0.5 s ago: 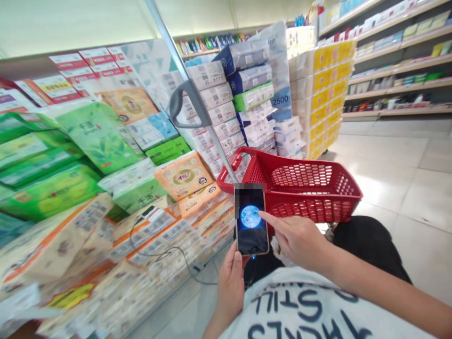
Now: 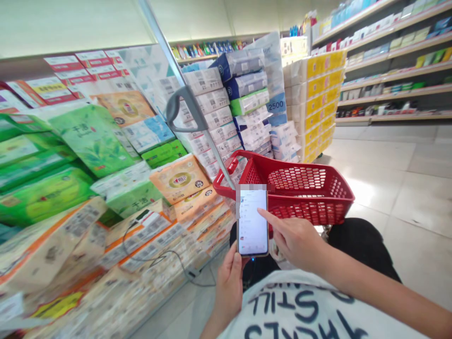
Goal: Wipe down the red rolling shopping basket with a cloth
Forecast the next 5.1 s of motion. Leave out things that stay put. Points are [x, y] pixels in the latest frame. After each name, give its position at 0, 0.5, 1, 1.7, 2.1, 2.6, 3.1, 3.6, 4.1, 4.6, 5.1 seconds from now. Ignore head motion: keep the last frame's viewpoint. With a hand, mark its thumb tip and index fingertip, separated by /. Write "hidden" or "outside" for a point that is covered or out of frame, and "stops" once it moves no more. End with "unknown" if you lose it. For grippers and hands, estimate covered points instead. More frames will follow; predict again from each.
smartphone with charging cable: [253, 222] [252, 223] [250, 224] [250, 225] [250, 225] [250, 224] [250, 225] [250, 222] [249, 222] [245, 221] [240, 220]
crumpled whitish cloth: [277, 251] [276, 254] [273, 257] [273, 258] [274, 258] [275, 255] [275, 254] [274, 258] [273, 262] [275, 272] [274, 275]
left hand: [239, 252]/[241, 236] [237, 255]/[238, 239] [236, 255]/[240, 240] [236, 256]/[239, 241] [236, 256]/[239, 241] [236, 256]/[239, 241] [236, 256]/[240, 240] [235, 255]/[240, 239] [236, 255]/[240, 239] [233, 254]/[235, 239] [229, 254]/[231, 239]
right hand: [276, 229]/[260, 210] [276, 232]/[260, 215] [273, 243]/[257, 234] [272, 241]/[256, 233] [272, 241]/[257, 233] [277, 233]/[261, 217] [276, 230]/[260, 214] [271, 237]/[255, 223] [269, 247]/[251, 232] [268, 257]/[252, 250] [266, 262]/[251, 254]

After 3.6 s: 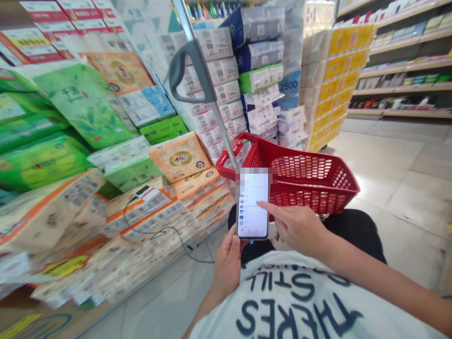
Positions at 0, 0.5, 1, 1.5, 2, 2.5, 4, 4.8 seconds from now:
smartphone with charging cable: [254, 204] [253, 204] [249, 203] [243, 202] stops
crumpled whitish cloth: [277, 240] [276, 243] [277, 252] [276, 256] [276, 256] [275, 254] stops
left hand: [237, 234]/[241, 220] [238, 234]/[241, 220] [235, 233]/[237, 220] [231, 233]/[232, 219] stops
right hand: [275, 220]/[259, 205] [272, 229]/[255, 213] [271, 238]/[255, 230] [269, 242]/[253, 235] [269, 242]/[253, 234] [269, 240]/[252, 230] [269, 243]/[255, 232] [270, 240]/[254, 227]

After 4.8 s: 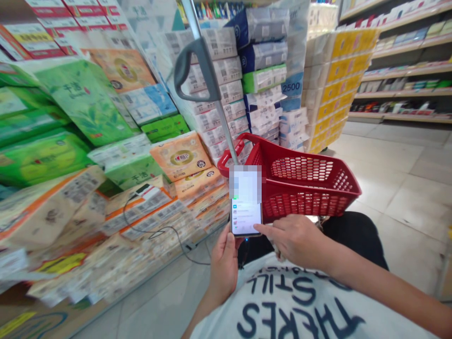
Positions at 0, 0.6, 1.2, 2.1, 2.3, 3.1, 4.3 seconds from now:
crumpled whitish cloth: [278, 252] [280, 259] [279, 259] [282, 259] [280, 253] [286, 259] [284, 229]
right hand: [272, 241]/[257, 228] [271, 246]/[257, 238] [271, 245]/[255, 237] [274, 246]/[257, 234] [276, 243]/[256, 227] [279, 243]/[263, 233] [285, 209]/[276, 183]

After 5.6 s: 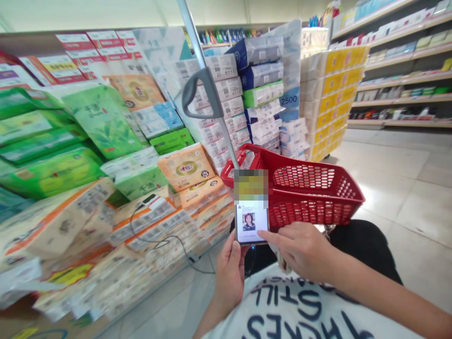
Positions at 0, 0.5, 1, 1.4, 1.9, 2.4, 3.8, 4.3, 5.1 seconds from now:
right hand: [279, 247]/[261, 234] [278, 248]/[260, 236] [278, 247]/[259, 234] [280, 249]/[259, 236] [281, 237]/[260, 220] [279, 239]/[258, 225] [278, 244]/[258, 233] [281, 236]/[262, 220] [279, 237]/[260, 223]

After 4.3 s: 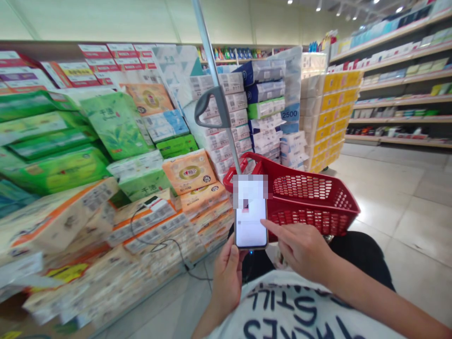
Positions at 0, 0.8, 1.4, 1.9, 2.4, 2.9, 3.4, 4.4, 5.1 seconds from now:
crumpled whitish cloth: [281, 259] [277, 258] [277, 257] [279, 259] [278, 258] [277, 258] [277, 259] [282, 274] [283, 275]
right hand: [280, 238]/[263, 222] [278, 239]/[261, 225] [279, 238]/[262, 226] [278, 241]/[261, 231] [278, 240]/[261, 230] [278, 241]/[261, 230] [278, 241]/[261, 229] [276, 259]/[260, 251] [277, 258]/[261, 249]

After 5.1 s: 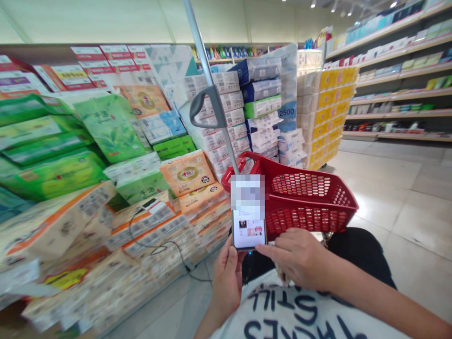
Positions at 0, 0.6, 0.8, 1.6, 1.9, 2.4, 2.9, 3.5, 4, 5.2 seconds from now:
crumpled whitish cloth: [282, 275] [282, 275] [282, 275] [279, 258] [277, 246] [272, 243] [269, 256] [267, 256] [269, 261] [277, 243]
right hand: [276, 258]/[260, 250] [276, 257]/[260, 250] [276, 258]/[259, 250] [280, 245]/[263, 233] [275, 226]/[258, 203] [269, 222]/[252, 199] [265, 242]/[247, 214] [264, 241]/[244, 208] [267, 247]/[248, 219] [277, 219]/[266, 193]

